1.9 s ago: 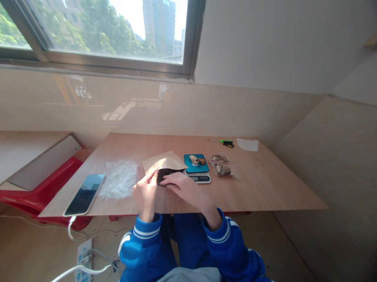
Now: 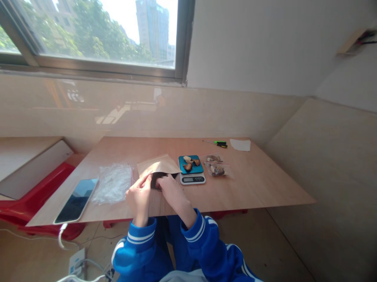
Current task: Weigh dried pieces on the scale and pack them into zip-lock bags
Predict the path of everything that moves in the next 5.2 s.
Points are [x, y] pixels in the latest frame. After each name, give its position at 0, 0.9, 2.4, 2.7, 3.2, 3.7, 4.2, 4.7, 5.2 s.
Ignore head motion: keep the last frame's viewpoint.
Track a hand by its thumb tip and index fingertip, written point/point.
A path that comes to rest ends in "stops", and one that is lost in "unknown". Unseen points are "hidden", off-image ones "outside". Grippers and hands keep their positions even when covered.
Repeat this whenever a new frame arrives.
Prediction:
brown kraft paper pouch: [159, 169] [163, 150] [175, 145] [174, 143] [164, 149] stops
clear zip-lock bag with red seal: hidden hidden hidden hidden hidden [126, 181] [168, 169] [160, 168] [168, 172]
tan dried slice with dark rim: hidden [171, 164] [197, 163] [197, 163] [197, 163] [197, 163] [197, 163] [196, 164] [199, 160]
left hand: [149, 177]/[149, 174] [152, 164]/[152, 162] [153, 165]/[152, 164] [154, 168]/[153, 165] [146, 182]/[148, 175] [126, 179]/[126, 175] [157, 170]/[155, 166] [159, 170]/[157, 166] [167, 172]/[163, 168]
right hand: [159, 184]/[153, 191] [171, 171]/[166, 172] [205, 172]/[200, 172] [166, 180]/[156, 177] [175, 193]/[166, 195] [169, 195]/[160, 193] [188, 168]/[182, 174] [196, 168]/[195, 161] [199, 163]/[199, 162]

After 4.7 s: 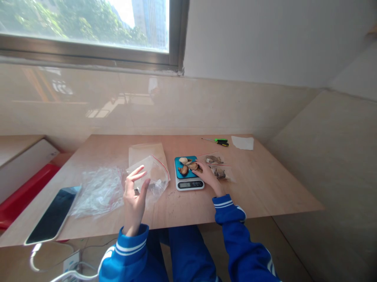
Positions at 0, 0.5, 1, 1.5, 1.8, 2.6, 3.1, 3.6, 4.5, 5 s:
clear zip-lock bag with red seal: [150, 177] [160, 181] [167, 182] [165, 180] [165, 180] [168, 181] [157, 183] [159, 187] [163, 188] [166, 185]
tan dried slice with dark rim: [193, 166] [198, 162] [172, 167] hidden hidden hidden hidden hidden hidden hidden
narrow pale dried slice: hidden hidden hidden hidden [204, 172] [194, 160] hidden hidden hidden hidden
pair of cream and brown dried pieces: [183, 165] [183, 165] [183, 165] [183, 165] [183, 165] [183, 165] [184, 165] [188, 165] [165, 181] hidden
left hand: [148, 180]/[146, 175] [158, 181]/[154, 176] [166, 178]/[162, 173] [161, 179]/[157, 178] [160, 179]/[155, 178] [163, 182]/[158, 180] [149, 181]/[144, 179] [153, 184]/[147, 179] [148, 186]/[151, 179] [156, 194]/[160, 181]
right hand: [193, 170]/[193, 162] [197, 165]/[197, 164] [177, 172]/[175, 158] [206, 176]/[198, 169] [207, 174]/[201, 170] [195, 167]/[193, 156] [182, 170]/[182, 158] [188, 163]/[187, 161] [167, 177]/[165, 164] [175, 181]/[173, 170]

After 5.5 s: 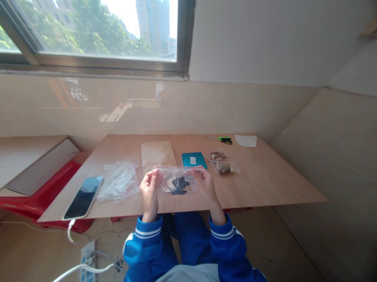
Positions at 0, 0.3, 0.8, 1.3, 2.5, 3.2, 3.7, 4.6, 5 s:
clear zip-lock bag with red seal: [177, 181] [178, 180] [180, 183] [181, 178] [181, 183] [185, 183] [183, 184] [180, 182] [180, 183]
left hand: [157, 172]/[159, 172] [158, 171]/[160, 172] [158, 172]/[158, 174] [160, 171]/[164, 172] [164, 172]/[163, 176] [164, 173]/[165, 178] [170, 177]/[169, 177] [165, 175]/[164, 178] [166, 176]/[165, 178]
right hand: [192, 169]/[189, 172] [199, 169]/[192, 172] [202, 169]/[194, 172] [204, 167]/[195, 165] [196, 173]/[193, 172] [199, 171]/[196, 172] [198, 171]/[194, 172] [197, 172]/[190, 172] [197, 171]/[196, 172]

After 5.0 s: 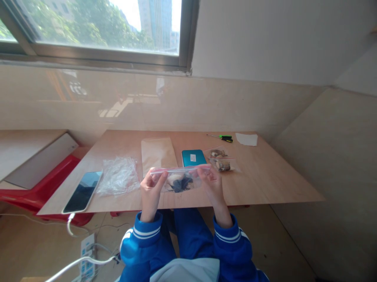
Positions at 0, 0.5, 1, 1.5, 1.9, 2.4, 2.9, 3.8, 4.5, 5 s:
clear zip-lock bag with red seal: [180, 179] [181, 180] [182, 181] [184, 182] [181, 184] [180, 182] [182, 183] [183, 183] [185, 182] [190, 188]
left hand: [166, 172]/[165, 174] [168, 172]/[166, 171] [173, 173]/[171, 171] [174, 175]/[174, 173] [175, 176]/[175, 175] [174, 174]/[174, 174] [178, 177]/[177, 175] [180, 176]/[179, 176] [182, 175]/[180, 175] [173, 171]/[183, 179]
right hand: [197, 168]/[196, 170] [197, 169]/[194, 166] [194, 170]/[193, 169] [196, 169]/[194, 171] [191, 175]/[188, 177] [191, 171]/[189, 174] [187, 174]/[188, 173] [186, 175]/[188, 174] [187, 172]/[186, 173] [203, 167]/[196, 175]

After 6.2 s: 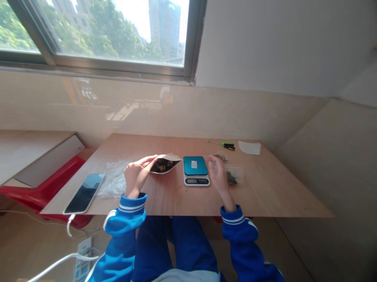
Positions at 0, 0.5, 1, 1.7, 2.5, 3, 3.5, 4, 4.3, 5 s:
small tan dried piece: hidden hidden hidden [173, 180] [194, 162] stops
oval brown dried slice: hidden hidden hidden hidden hidden hidden hidden [182, 163] [200, 152] [201, 159]
left hand: [156, 159]/[154, 157] [165, 169]/[165, 165] [164, 169]/[164, 165] [166, 167]/[165, 165] [164, 167]/[162, 164] [166, 169]/[164, 166] [164, 168]/[163, 166] [159, 162]/[158, 160] [152, 160]/[149, 158] [154, 162]/[152, 160]
right hand: [210, 163]/[208, 156] [164, 178]/[158, 178] [172, 180]/[162, 175] [179, 182]/[164, 182] [196, 162]/[192, 158] [169, 179]/[160, 179] unknown

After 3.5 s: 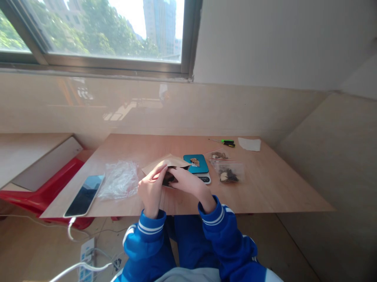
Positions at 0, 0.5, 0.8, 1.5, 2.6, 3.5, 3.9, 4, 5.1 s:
oval brown dried slice: hidden [183, 164] [201, 151] [202, 158] stops
left hand: [165, 168]/[164, 166] [159, 162]/[158, 160] [152, 160]/[149, 158] [155, 163]/[152, 160] [152, 163]/[150, 161] [161, 169]/[159, 166] [161, 169]/[159, 167] [161, 169]/[158, 167] [157, 168]/[155, 166]

